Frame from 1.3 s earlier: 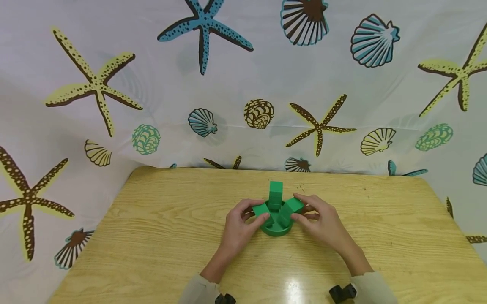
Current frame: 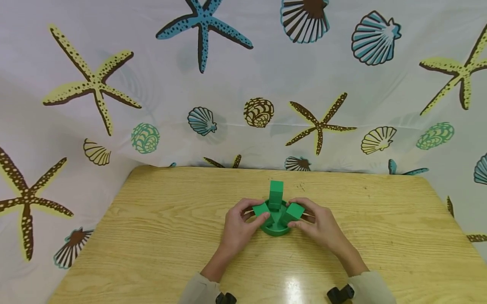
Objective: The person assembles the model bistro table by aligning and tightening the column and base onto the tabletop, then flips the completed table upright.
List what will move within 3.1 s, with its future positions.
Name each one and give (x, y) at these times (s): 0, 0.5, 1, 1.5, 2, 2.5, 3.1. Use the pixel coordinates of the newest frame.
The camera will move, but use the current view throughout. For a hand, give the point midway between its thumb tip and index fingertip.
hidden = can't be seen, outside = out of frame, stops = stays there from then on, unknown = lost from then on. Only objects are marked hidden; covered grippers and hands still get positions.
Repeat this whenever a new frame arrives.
green three-legged model table: (275, 216) (276, 216) (277, 217) (277, 214) (274, 201) (279, 201) (279, 207)
green block-shaped table leg: (291, 215) (291, 214) (291, 218) (290, 206) (287, 187) (294, 183) hidden
right hand: (272, 207) (271, 206) (269, 211) (271, 208) (274, 200) (279, 195) (279, 196)

